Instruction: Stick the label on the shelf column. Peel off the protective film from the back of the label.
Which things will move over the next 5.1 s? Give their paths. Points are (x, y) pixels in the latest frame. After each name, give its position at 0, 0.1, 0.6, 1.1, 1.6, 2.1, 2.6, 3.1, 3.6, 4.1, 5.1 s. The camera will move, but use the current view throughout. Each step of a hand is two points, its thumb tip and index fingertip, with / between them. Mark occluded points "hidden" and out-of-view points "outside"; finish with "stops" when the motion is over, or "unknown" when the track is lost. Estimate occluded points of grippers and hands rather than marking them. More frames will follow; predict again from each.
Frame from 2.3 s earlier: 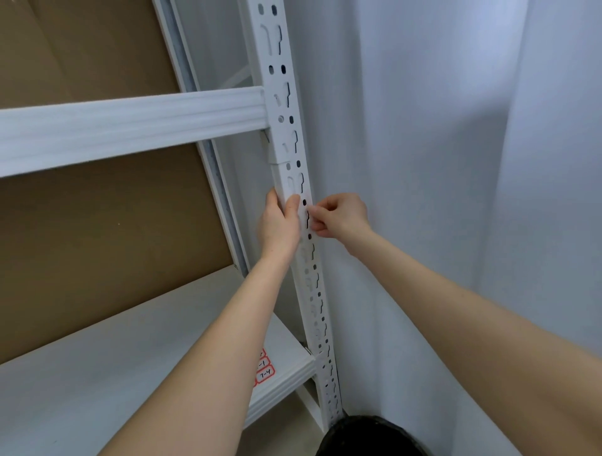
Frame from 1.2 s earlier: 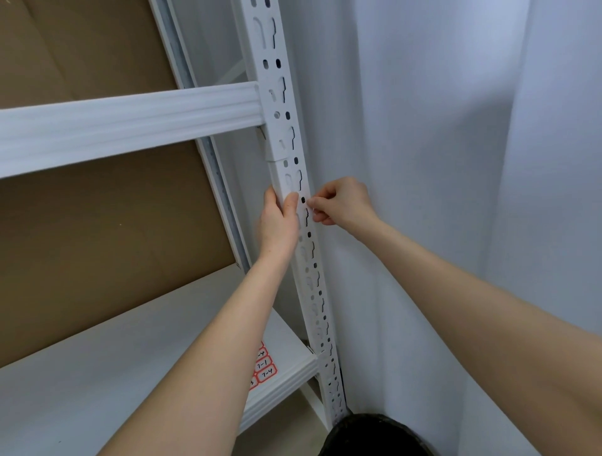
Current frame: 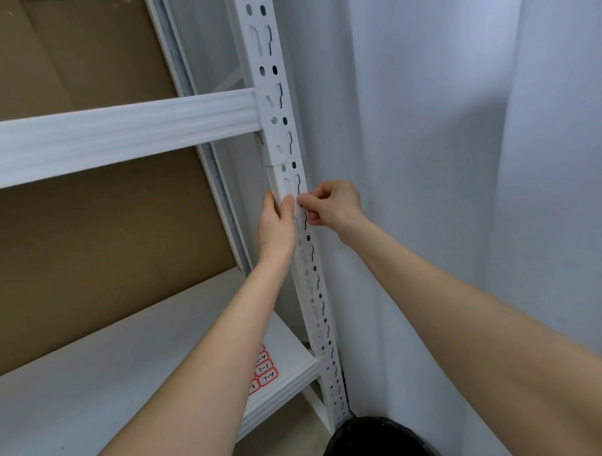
left hand: (285, 194)/(287, 192) (284, 194)/(287, 193) (286, 195)/(289, 192) (286, 196)/(286, 194) (286, 194)/(284, 190) (285, 194)/(285, 193) (286, 197)/(286, 192) (287, 197)/(286, 193) (292, 259)/(277, 251) (342, 381)/(348, 389) (340, 363)/(349, 368)
right hand: (299, 197)/(310, 205) (305, 198)/(310, 204) (293, 196)/(306, 205) (307, 209)/(306, 204) (300, 196)/(308, 203) (303, 201)/(313, 217) (312, 220)/(305, 216) (303, 210)/(311, 215) (323, 269)/(321, 272) (374, 429)/(359, 406) (349, 377)/(354, 381)

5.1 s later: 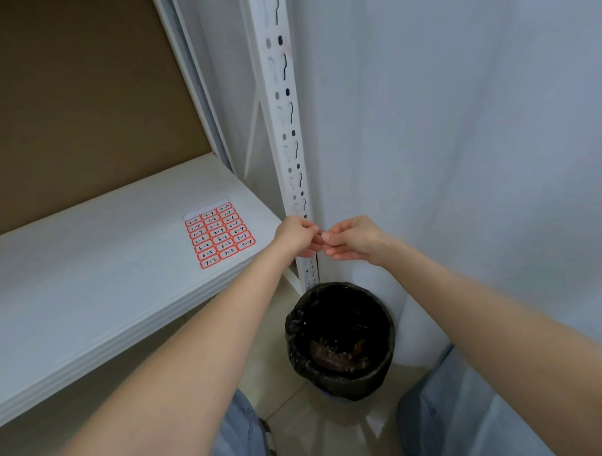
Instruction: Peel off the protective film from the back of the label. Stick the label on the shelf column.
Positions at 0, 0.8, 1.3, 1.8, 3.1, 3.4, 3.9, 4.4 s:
left hand: (313, 229)/(322, 234) (317, 207)/(318, 209) (260, 65)/(244, 56) (254, 17)/(251, 10) (254, 18)/(251, 9) (254, 19)/(256, 13) (256, 18)/(250, 9) (255, 17)/(251, 10)
right hand: (321, 237)/(325, 240) (330, 220)/(328, 228) (308, 80)/(308, 94) (275, 18)/(269, 48) (284, 51)/(277, 52) (277, 20)/(276, 42) (281, 46)/(279, 45) (282, 52)/(278, 50)

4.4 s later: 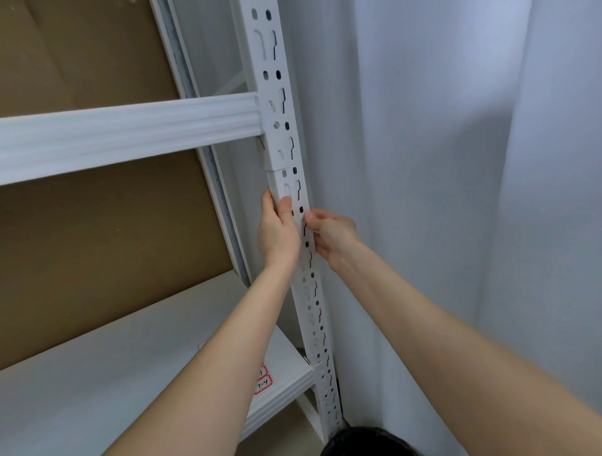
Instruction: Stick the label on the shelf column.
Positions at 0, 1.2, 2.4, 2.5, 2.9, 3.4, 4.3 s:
right hand: (303, 216)/(299, 212) (303, 219)/(314, 227) (314, 218)/(315, 224) (315, 216)/(315, 223) (325, 213)/(317, 221) (303, 215)/(313, 221) (312, 207)/(308, 212)

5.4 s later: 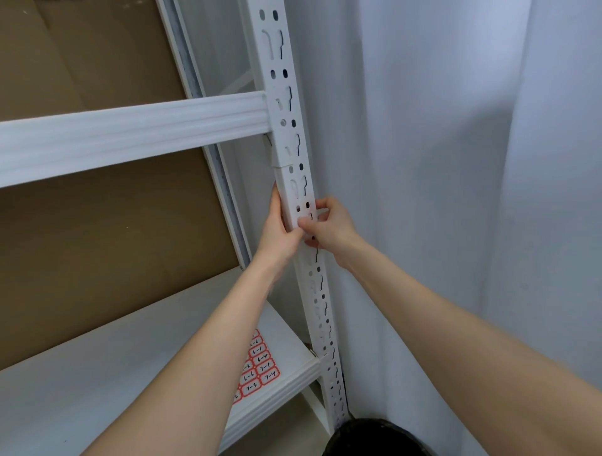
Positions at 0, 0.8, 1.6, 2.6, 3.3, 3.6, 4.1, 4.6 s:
right hand: (297, 219)/(308, 209) (292, 209)/(303, 208) (300, 203)/(312, 211) (307, 202)/(313, 208) (325, 204)/(322, 210) (303, 201)/(321, 207) (319, 200)/(321, 205) (304, 196)/(317, 211)

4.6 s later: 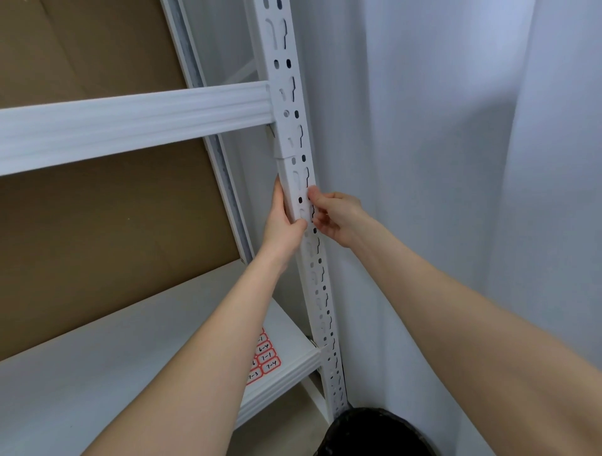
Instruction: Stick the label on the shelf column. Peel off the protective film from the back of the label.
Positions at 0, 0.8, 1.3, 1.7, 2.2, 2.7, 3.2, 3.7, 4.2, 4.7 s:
sheet of red-bordered labels: (263, 357) (263, 357) (263, 357) (263, 357) (263, 357) (263, 357) (227, 351) (223, 365) (259, 374) (264, 385)
red-bordered label marked 4-8: hidden hidden (218, 336) (218, 336) (218, 336) (218, 336) (214, 332) (231, 322) (250, 318) (260, 321)
left hand: (302, 222)/(284, 176) (301, 225)/(283, 178) (295, 252)/(292, 238) (354, 355)/(348, 385) (275, 338)/(276, 325) (207, 331)/(207, 333) (211, 333)/(210, 334) (229, 318)/(233, 323) (250, 331)/(249, 326) (263, 326)/(263, 321)
right hand: (306, 187)/(319, 202) (320, 213)/(323, 215) (336, 266)/(335, 270) (369, 398)/(364, 384) (299, 348)/(294, 331) (250, 317)/(256, 315) (244, 324)/(250, 325) (234, 302)/(235, 295) (256, 309)/(255, 309) (262, 318)/(264, 315)

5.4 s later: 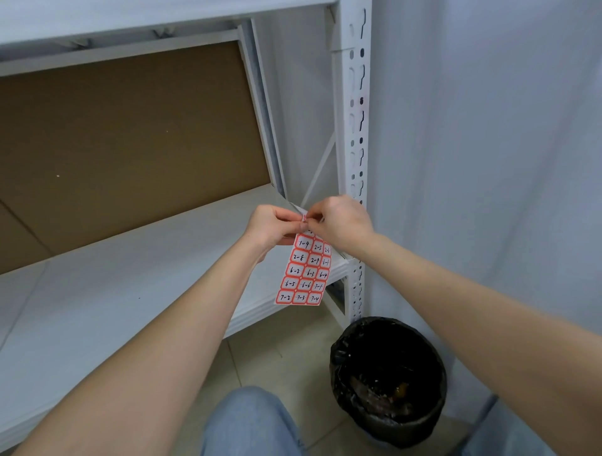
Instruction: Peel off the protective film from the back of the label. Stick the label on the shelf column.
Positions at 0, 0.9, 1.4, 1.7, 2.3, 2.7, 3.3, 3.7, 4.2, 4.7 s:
sheet of red-bordered labels: (307, 262) (300, 232) (290, 250) (294, 265) stops
red-bordered label marked 4-8: (305, 219) (292, 194) (287, 194) (291, 189) (314, 175) (339, 158) (372, 121) (370, 98) (361, 99) (360, 99)
left hand: (305, 225)/(306, 221) (278, 210)/(274, 210) (257, 214)/(241, 213) (272, 200)/(283, 203) (310, 174)/(312, 177) (331, 155)/(337, 158) (351, 113)/(355, 116) (356, 101)/(328, 84) stops
right hand: (304, 215)/(306, 217) (298, 194)/(298, 196) (299, 192)/(294, 197) (298, 184)/(298, 190) (318, 174)/(315, 174) (358, 150)/(359, 153) (380, 122)/(384, 127) (379, 100)/(383, 105) (369, 100)/(370, 105) (367, 101)/(369, 107)

